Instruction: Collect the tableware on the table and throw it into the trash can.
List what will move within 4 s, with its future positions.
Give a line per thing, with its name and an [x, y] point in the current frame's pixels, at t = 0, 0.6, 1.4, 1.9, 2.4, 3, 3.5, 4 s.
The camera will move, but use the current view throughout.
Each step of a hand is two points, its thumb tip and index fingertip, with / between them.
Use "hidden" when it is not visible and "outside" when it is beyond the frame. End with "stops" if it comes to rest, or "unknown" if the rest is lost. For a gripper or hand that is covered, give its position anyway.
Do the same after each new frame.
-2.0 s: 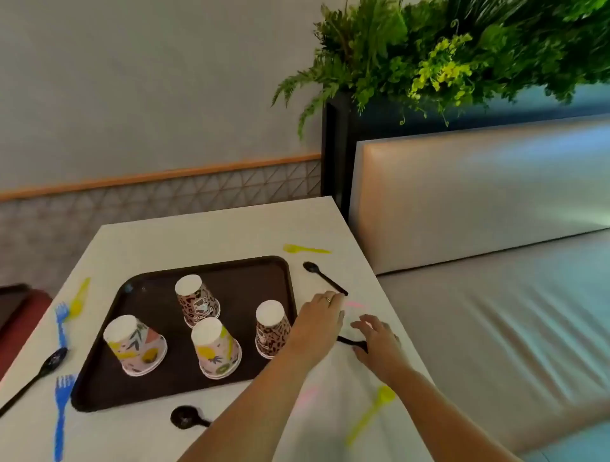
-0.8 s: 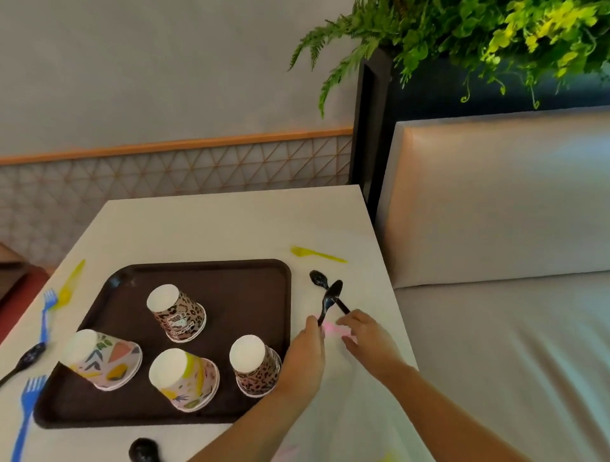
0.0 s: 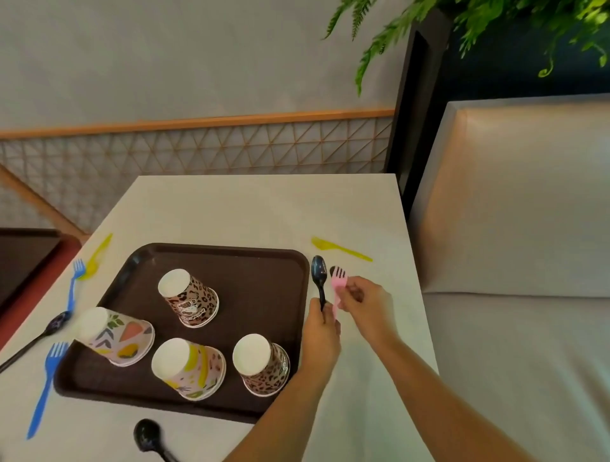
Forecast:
bunch of plastic cutlery: [327, 286] [316, 269] [323, 283] [340, 331] [330, 411] outside outside outside
black plastic spoon: [320, 283] [310, 266] [319, 282] [336, 328] [318, 398] hidden hidden hidden
pink plastic fork: [337, 289] [321, 264] [326, 281] [339, 341] [311, 436] outside outside outside
black plastic spoon: [337, 272] [343, 279] [353, 279] [376, 348] [346, 427] outside outside hidden
yellow plastic fork: [340, 249] [340, 249] [348, 265] [373, 330] [348, 389] [292, 450] outside outside
yellow plastic fork: outside outside outside outside outside outside [380, 442] [234, 430]
left hand: [329, 304]/[336, 314] [318, 286]/[324, 299] [329, 304]/[338, 308] [343, 354]/[338, 360] [325, 426]/[330, 441] outside outside outside
right hand: [339, 283]/[337, 289] [348, 285]/[346, 275] [359, 285]/[362, 281] [369, 331]/[357, 330] [340, 405]/[333, 394] outside outside outside

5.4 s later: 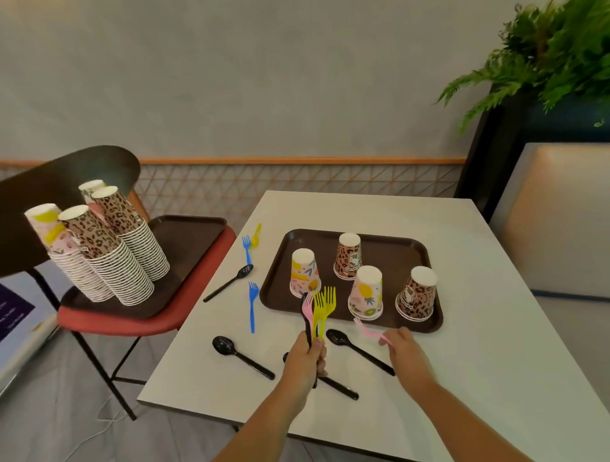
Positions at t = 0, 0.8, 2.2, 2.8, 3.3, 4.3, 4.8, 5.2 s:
bunch of plastic cutlery: [315, 319] [265, 320] [199, 302] [177, 279] [179, 272] [198, 239] [202, 242] [194, 240]
yellow plastic fork: [326, 310] [282, 311] hidden hidden hidden hidden hidden hidden
pink plastic fork: [373, 333] [318, 340] [166, 304] [116, 268] [125, 255] [159, 214] hidden hidden
black plastic spoon: [358, 351] [339, 333] [228, 296] hidden hidden hidden hidden hidden
black plastic spoon: [326, 380] [326, 380] [212, 314] hidden hidden hidden hidden hidden
black plastic spoon: [241, 356] [241, 356] [241, 356] [244, 354] [247, 311] [244, 305] [251, 273] [247, 283]
blue plastic fork: [253, 306] [253, 306] [253, 306] [253, 306] [253, 293] [254, 301] [255, 271] [251, 280]
black plastic spoon: [231, 282] [231, 282] [231, 282] [231, 282] [231, 282] [231, 282] [231, 282] [243, 279]
left hand: [318, 338]/[327, 344] [267, 332]/[269, 343] [204, 312]/[208, 305] [181, 293]/[175, 303] [182, 291]/[180, 294] [201, 253]/[204, 251] [201, 257]/[203, 253] [196, 258]/[195, 251]
right hand: [395, 348]/[383, 343] [345, 348]/[343, 339] [211, 303]/[203, 299] [233, 349]/[235, 333] [238, 319]/[246, 310] [241, 308]/[250, 296] [233, 280]/[244, 279] [235, 287]/[243, 288]

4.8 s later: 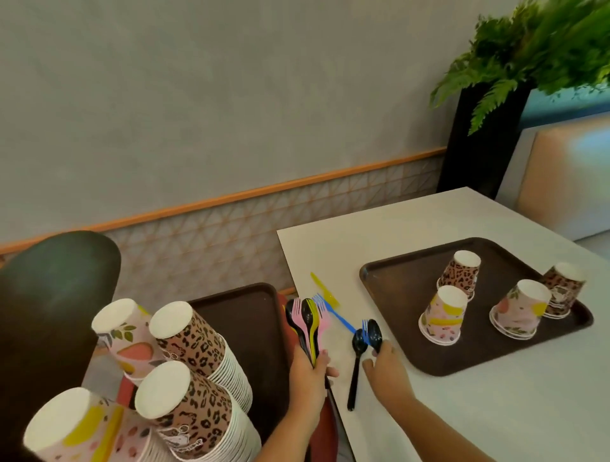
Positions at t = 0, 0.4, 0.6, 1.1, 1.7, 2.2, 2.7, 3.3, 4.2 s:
bunch of plastic cutlery: [309, 329] [302, 331] [307, 330] [323, 317] [308, 300] [291, 305] [286, 304] [285, 306] [394, 328]
black plastic spoon: [375, 341] [365, 354] [376, 359] [357, 332] hidden hidden hidden hidden hidden
blue plastic fork: [367, 335] [361, 349] [359, 339] [353, 312] [328, 291] [306, 296] [302, 297] [299, 297] [410, 315]
black plastic spoon: [356, 367] [363, 352] [380, 360] [352, 331] hidden hidden hidden hidden hidden
blue plastic fork: [335, 314] [335, 314] [335, 314] [335, 314] [335, 314] [326, 309] [316, 283] [309, 278] [435, 318]
yellow plastic fork: [324, 290] [324, 290] [324, 290] [324, 290] [324, 290] [324, 290] [324, 290] [318, 287] [439, 348]
left hand: [322, 351]/[321, 344] [318, 356]/[320, 347] [324, 355]/[327, 353] [343, 334]/[342, 326] [319, 320]/[313, 309] [306, 323]/[308, 315] [301, 321]/[301, 313] [300, 324]/[297, 315] [409, 354]/[413, 347]
right hand: [368, 361]/[376, 352] [369, 369]/[373, 365] [380, 372]/[381, 380] [343, 331]/[337, 338] [328, 312]/[325, 309] [342, 316]/[333, 307] [335, 289]/[324, 281] [321, 286]/[321, 287] [426, 348]/[418, 358]

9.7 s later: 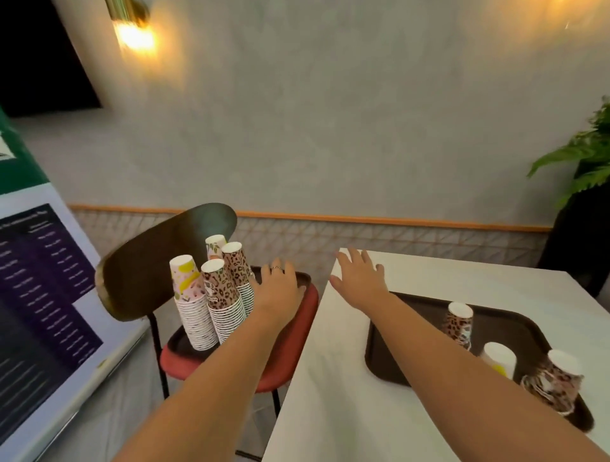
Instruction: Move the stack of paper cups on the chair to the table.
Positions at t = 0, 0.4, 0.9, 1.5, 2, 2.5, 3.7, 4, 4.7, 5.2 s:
stack of leopard-print paper cups: [224, 300] [224, 300] [222, 303] [240, 304] [253, 309] [306, 278] [356, 261] stops
stack of leopard-print paper cups: [239, 276] [239, 276] [239, 276] [239, 276] [239, 276] [239, 276] [239, 276] [239, 276] [247, 280] [264, 282]
left hand: [305, 283]/[288, 257] [242, 297]/[214, 264] [236, 309]/[211, 285] [243, 336]/[230, 313] [245, 351]/[235, 321] [300, 322]/[293, 292] [332, 305]/[326, 282] [281, 303]/[278, 289] [257, 309]/[235, 286] [268, 315]/[251, 299]
right hand: [332, 274]/[340, 252] [262, 271]/[264, 252] [205, 283]/[210, 259] [223, 285]/[241, 259] [231, 296]/[256, 271] [284, 265]/[303, 243] [337, 253]/[359, 233] [290, 256]/[295, 242] [233, 265]/[251, 247] [253, 266]/[271, 249]

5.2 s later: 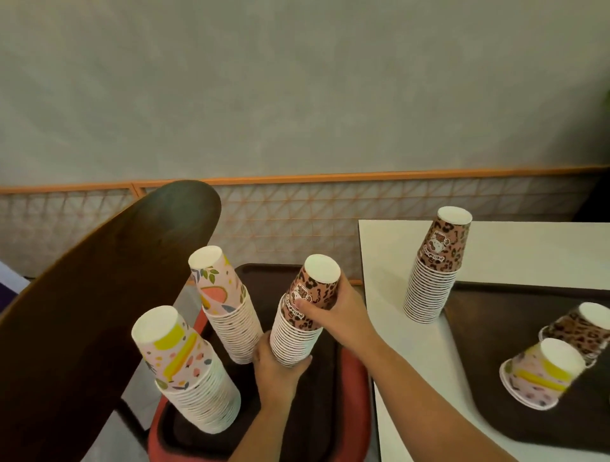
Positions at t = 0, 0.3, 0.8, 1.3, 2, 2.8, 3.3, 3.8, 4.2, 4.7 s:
stack of leopard-print paper cups: [303, 311] [340, 282] [407, 278] [407, 282] [410, 287] stops
stack of pink fruit-print paper cups: [187, 370] [187, 370] [187, 370] [187, 370] [187, 370] [202, 350] [239, 342] [383, 316] [456, 315] [451, 310]
left hand: [315, 358]/[278, 331] [355, 336]/[316, 307] [420, 328]/[388, 297] [421, 328]/[377, 294] [295, 344]/[278, 310] [226, 392]/[178, 348] [250, 406]/[222, 363] [395, 390]/[361, 340] [473, 380]/[432, 334] [474, 362]/[436, 326]
right hand: [294, 303]/[315, 263] [328, 275]/[350, 231] [400, 263]/[421, 228] [401, 269]/[424, 232] [301, 285]/[310, 256] [155, 363]/[190, 305] [192, 349]/[223, 303] [358, 311]/[391, 272] [455, 303]/[479, 277] [450, 303]/[473, 267]

